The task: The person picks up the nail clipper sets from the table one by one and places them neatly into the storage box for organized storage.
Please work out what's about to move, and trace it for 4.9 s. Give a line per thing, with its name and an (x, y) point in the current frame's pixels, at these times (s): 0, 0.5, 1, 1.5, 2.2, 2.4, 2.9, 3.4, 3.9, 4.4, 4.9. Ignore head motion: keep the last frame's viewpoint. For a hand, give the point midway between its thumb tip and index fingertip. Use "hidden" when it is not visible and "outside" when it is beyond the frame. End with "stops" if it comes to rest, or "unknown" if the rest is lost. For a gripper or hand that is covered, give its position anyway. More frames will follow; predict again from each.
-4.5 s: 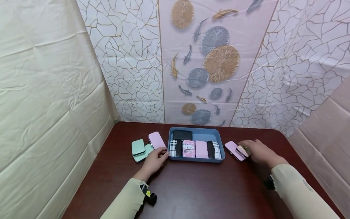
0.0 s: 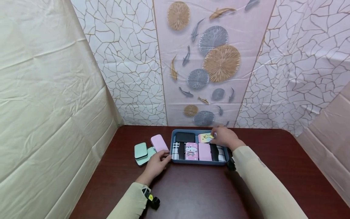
pink nail clipper case: (241, 154) (241, 154) (241, 154) (241, 154) (241, 154) (241, 154) (237, 152) (237, 149) (234, 142) (221, 136) (209, 136)
right hand: (214, 139) (213, 139) (214, 140) (214, 141) (230, 140) (236, 143) (241, 153) (242, 150) (240, 143) (227, 138) (215, 137)

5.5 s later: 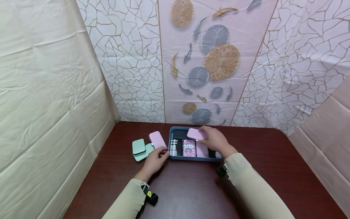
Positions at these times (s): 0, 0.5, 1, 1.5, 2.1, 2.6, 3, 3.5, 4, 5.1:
pink nail clipper case: (197, 134) (191, 136) (185, 136) (181, 135) (179, 135) (177, 135) (174, 134) stops
pink nail clipper case: (157, 141) (157, 141) (157, 141) (157, 141) (157, 141) (157, 141) (157, 141) (155, 140) (154, 140) (169, 137)
right hand: (202, 136) (195, 136) (190, 137) (186, 136) (185, 137) (183, 137) (170, 133) (155, 134) (154, 135) (176, 131)

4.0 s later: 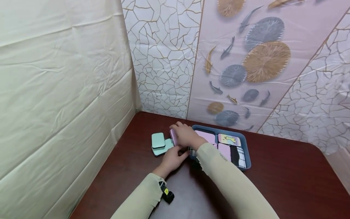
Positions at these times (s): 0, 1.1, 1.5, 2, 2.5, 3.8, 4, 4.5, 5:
pink nail clipper case: (175, 137) (192, 136) (200, 138) (209, 141) (211, 149) (204, 149) stops
right hand: (176, 132) (201, 132) (210, 134) (220, 138) (222, 148) (216, 148) stops

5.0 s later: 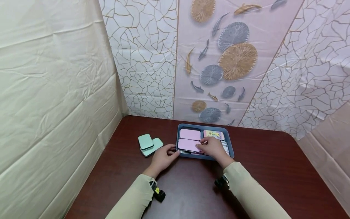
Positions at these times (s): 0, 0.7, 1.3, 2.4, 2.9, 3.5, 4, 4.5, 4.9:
mint green nail clipper case: (145, 141) (145, 141) (145, 141) (145, 144) (146, 145) (146, 140) (160, 131) (186, 127) (202, 131)
right hand: (201, 144) (198, 136) (153, 136) (144, 141) (147, 142) (150, 139) (163, 131) (188, 127) (204, 131)

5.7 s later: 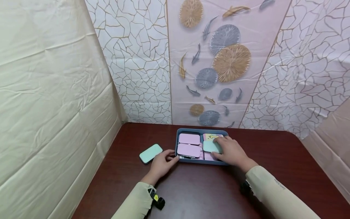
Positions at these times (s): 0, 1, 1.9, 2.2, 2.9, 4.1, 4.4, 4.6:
left hand: (182, 154) (181, 154) (181, 153) (181, 153) (182, 153) (162, 149) (163, 152) (164, 152)
right hand: (216, 147) (215, 146) (214, 142) (221, 139) (233, 150) stops

